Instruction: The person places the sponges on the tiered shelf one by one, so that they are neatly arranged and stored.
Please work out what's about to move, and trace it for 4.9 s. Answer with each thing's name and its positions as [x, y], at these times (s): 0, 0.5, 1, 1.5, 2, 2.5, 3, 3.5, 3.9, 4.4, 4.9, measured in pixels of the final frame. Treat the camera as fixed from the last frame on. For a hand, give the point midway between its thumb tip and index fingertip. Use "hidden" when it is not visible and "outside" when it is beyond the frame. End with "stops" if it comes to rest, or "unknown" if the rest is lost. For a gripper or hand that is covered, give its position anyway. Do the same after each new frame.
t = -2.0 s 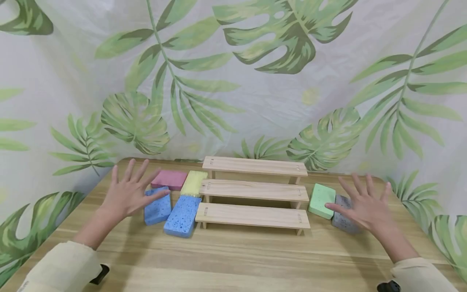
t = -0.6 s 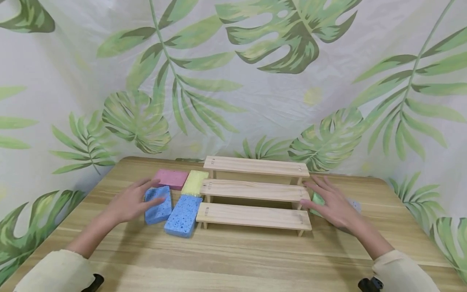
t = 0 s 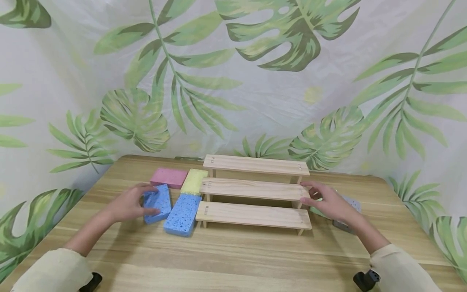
blue sponge: [157, 204] [153, 201] [150, 200] [150, 200] [149, 198] [154, 190] [164, 184] [172, 179] [176, 175] [184, 172] [190, 170]
left hand: [153, 201] [139, 199] [139, 200] [135, 202] [134, 199] [140, 192] [150, 187] [158, 182] [162, 178] [169, 176] [176, 173]

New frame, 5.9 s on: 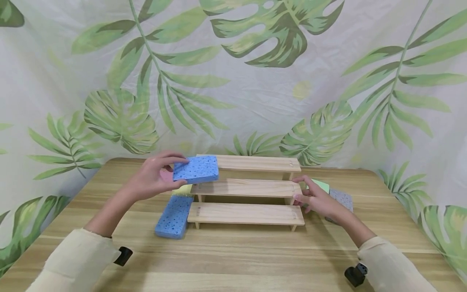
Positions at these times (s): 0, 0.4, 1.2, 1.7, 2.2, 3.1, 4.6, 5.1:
blue sponge: [196, 170] [200, 170] [213, 167] [221, 166] [231, 166] [252, 163] [270, 157] [270, 158]
left hand: [180, 173] [184, 173] [198, 168] [205, 168] [215, 168] [236, 164] [254, 160] [255, 160]

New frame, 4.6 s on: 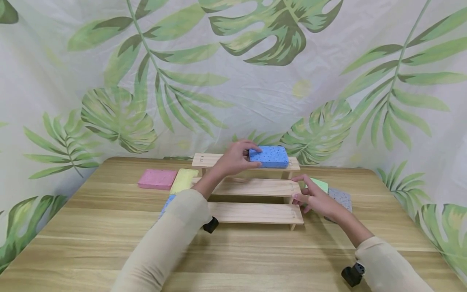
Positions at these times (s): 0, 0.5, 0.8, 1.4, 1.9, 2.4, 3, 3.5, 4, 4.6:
left hand: [253, 159] [254, 160] [254, 160] [254, 160] [252, 159] [231, 161] [201, 169] [183, 172] [160, 175] [150, 183]

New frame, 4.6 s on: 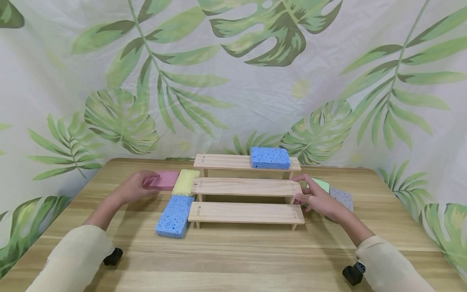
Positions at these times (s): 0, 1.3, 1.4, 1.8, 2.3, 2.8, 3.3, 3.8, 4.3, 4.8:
pink sponge: [161, 180] [156, 187] [154, 187] [150, 184] [154, 179] [159, 176] [160, 173] [163, 169] [166, 165] [172, 159]
left hand: [153, 184] [143, 188] [142, 187] [137, 186] [141, 182] [145, 179] [146, 177] [149, 174] [152, 170] [157, 165]

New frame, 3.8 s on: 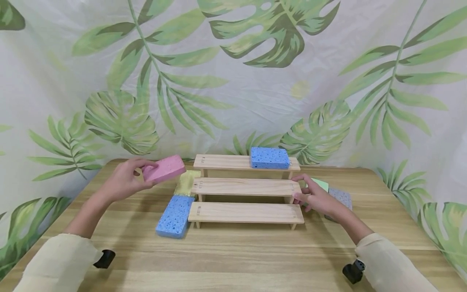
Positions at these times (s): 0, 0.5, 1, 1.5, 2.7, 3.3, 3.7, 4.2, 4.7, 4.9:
pink sponge: [163, 170] [167, 165] [172, 159] [181, 156] [219, 154] [227, 156] stops
left hand: [149, 174] [152, 171] [157, 166] [167, 163] [202, 159] [209, 160] [210, 161] [211, 161] [207, 158] [199, 157]

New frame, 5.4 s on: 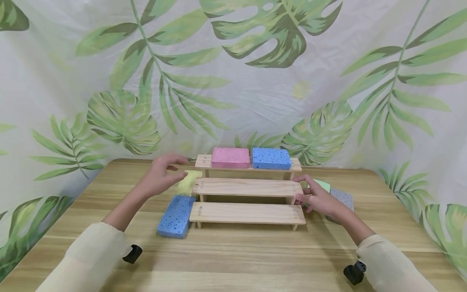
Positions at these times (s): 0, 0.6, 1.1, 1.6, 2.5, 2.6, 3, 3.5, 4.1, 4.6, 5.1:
blue sponge: [176, 217] [176, 217] [175, 216] [166, 211] [166, 211] [165, 211] [158, 209] [152, 199] [163, 191] [174, 188] [179, 189]
left hand: [181, 169] [176, 194] [173, 199] [166, 194] [161, 210] [160, 209] [150, 205] [142, 195] [151, 190] [161, 187] [166, 188]

